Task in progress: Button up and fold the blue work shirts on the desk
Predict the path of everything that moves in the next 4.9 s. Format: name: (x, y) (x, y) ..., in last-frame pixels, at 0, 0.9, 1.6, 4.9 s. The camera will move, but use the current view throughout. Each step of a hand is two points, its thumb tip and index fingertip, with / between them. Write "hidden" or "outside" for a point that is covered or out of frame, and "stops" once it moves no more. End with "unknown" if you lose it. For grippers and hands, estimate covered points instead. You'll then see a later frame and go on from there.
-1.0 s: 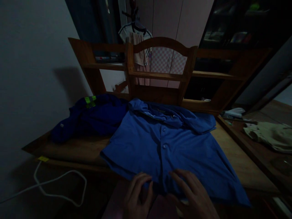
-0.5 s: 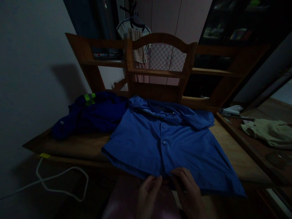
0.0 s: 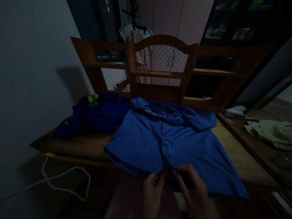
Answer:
left hand: (166, 173)/(169, 175) (161, 175)/(165, 183) (162, 174)/(163, 175) unknown
right hand: (178, 174)/(177, 172) (173, 174)/(171, 175) (169, 171)/(167, 170) unknown

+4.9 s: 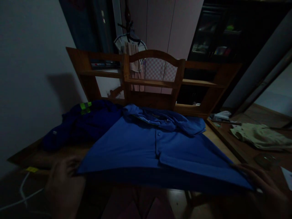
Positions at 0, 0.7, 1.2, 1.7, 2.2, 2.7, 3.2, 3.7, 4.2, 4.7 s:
light blue short-sleeved work shirt: hidden hidden (162, 166) (162, 162) (163, 148) (163, 147) (161, 143) stops

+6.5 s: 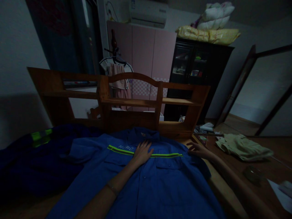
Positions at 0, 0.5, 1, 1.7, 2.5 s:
left hand: (153, 149)/(152, 143) (152, 149)/(151, 143) (152, 149)/(151, 143) (132, 136)/(133, 133) (76, 133)/(74, 135)
right hand: (190, 152)/(187, 145) (197, 149)/(195, 149) (204, 138)/(204, 137) (151, 149)/(151, 147) (142, 156)/(142, 148)

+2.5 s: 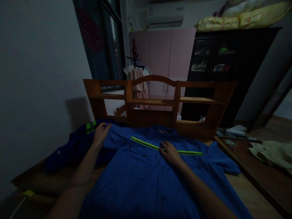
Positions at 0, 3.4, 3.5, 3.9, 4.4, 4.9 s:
light blue short-sleeved work shirt: (162, 172) (164, 163) (166, 165) (167, 165) (162, 160) (164, 160)
left hand: (112, 125)/(110, 127) (130, 127)/(134, 127) (134, 132)/(134, 130) (139, 133)/(138, 129) (132, 125)/(135, 121) (135, 140)/(135, 135)
right hand: (161, 149)/(161, 143) (207, 143)/(199, 138) (207, 142)/(198, 138) (198, 142)/(193, 136) (201, 137)/(196, 130) (197, 152)/(195, 144)

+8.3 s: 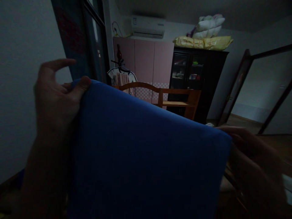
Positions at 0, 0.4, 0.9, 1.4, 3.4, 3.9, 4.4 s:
light blue short-sleeved work shirt: hidden (147, 175) (144, 175) (144, 175) (143, 179) (142, 178) (142, 175)
left hand: (95, 83)/(78, 65) (131, 138)/(130, 136) (141, 152)/(144, 144) (140, 151)/(144, 145) unknown
right hand: (215, 141)/(210, 131) (181, 147)/(178, 146) (147, 180)/(148, 161) (160, 179)/(155, 173) (172, 152)/(170, 151) stops

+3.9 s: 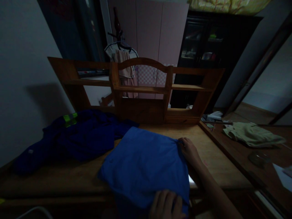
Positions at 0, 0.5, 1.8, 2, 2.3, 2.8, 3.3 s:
light blue short-sleeved work shirt: (147, 169) (147, 168) (148, 170) (147, 170) (149, 174) (148, 175) (146, 175)
right hand: (182, 144)/(178, 142) (181, 144)/(178, 141) (181, 143)/(178, 141) (180, 142)/(183, 141) (180, 142)/(183, 145) (183, 152)/(180, 151) (188, 158)/(191, 156)

